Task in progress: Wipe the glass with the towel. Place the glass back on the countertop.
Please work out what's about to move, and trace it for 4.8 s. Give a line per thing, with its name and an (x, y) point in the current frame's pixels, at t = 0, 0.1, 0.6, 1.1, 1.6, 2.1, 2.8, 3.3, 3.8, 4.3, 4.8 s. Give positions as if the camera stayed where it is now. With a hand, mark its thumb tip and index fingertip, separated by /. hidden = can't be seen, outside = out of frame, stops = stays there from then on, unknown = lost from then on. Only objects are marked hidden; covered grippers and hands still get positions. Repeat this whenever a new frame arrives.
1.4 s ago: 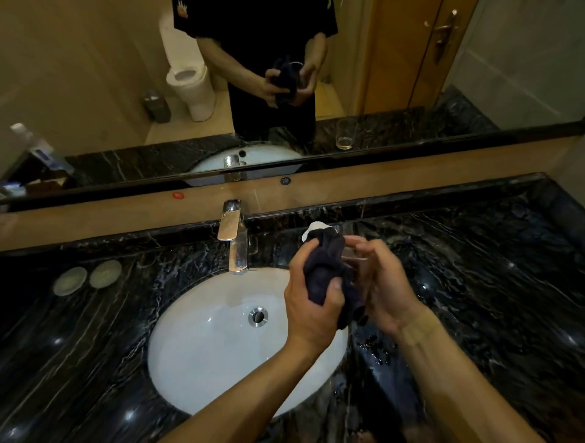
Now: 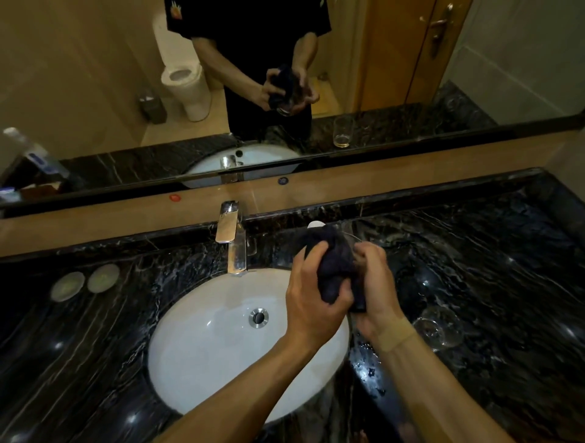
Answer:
dark navy towel: (333, 266) (334, 269) (329, 264) (333, 273) (322, 260) (319, 304) (291, 263) (279, 240) (275, 255) stops
clear drinking glass: (351, 260) (353, 261) (356, 265) (360, 269) (337, 249) (332, 255) (361, 289) (374, 325) (467, 399) outside (544, 431)
clear drinking glass: (437, 329) (437, 329) (437, 329) (437, 329) (437, 329) (437, 329) (437, 329) (437, 329) (437, 329) (441, 329) (427, 351)
left hand: (344, 276)/(320, 235) (342, 280)/(318, 238) (339, 268)/(314, 231) (340, 285)/(324, 242) (314, 249)/(308, 233) (310, 262)/(338, 264) (293, 261)/(281, 235) (287, 254)/(283, 230) (402, 363)/(402, 317) (458, 364)/(440, 314) (453, 379)/(425, 328)
right hand: (349, 241)/(344, 244) (352, 247)/(338, 247) (344, 235)/(331, 245) (363, 252)/(339, 248) (333, 239)/(326, 236) (306, 275)/(327, 231) (338, 294)/(364, 266) (345, 331)/(380, 303) (429, 396)/(467, 367) outside/(563, 411) outside/(542, 397)

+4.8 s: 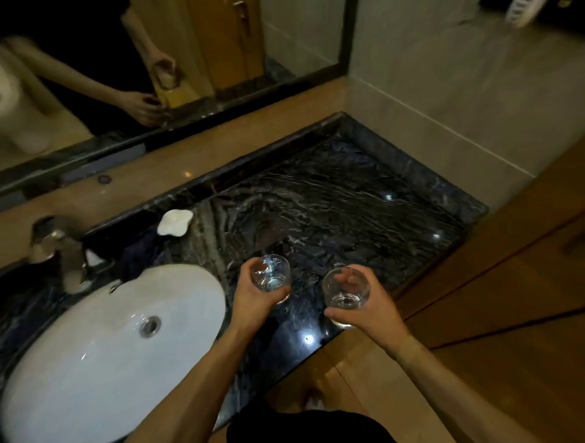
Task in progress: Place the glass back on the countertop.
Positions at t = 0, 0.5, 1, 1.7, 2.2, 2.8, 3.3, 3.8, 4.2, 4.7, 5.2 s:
clear drinking glass: (346, 294) (247, 326) outside outside outside outside outside outside outside outside outside
clear drinking glass: (271, 277) (151, 390) outside outside outside outside outside outside outside outside outside
left hand: (292, 289)/(265, 259) (186, 400)/(136, 369) outside outside outside outside outside outside outside outside outside
right hand: (328, 317)/(343, 272) (237, 368)/(235, 306) outside outside outside outside outside outside outside outside outside

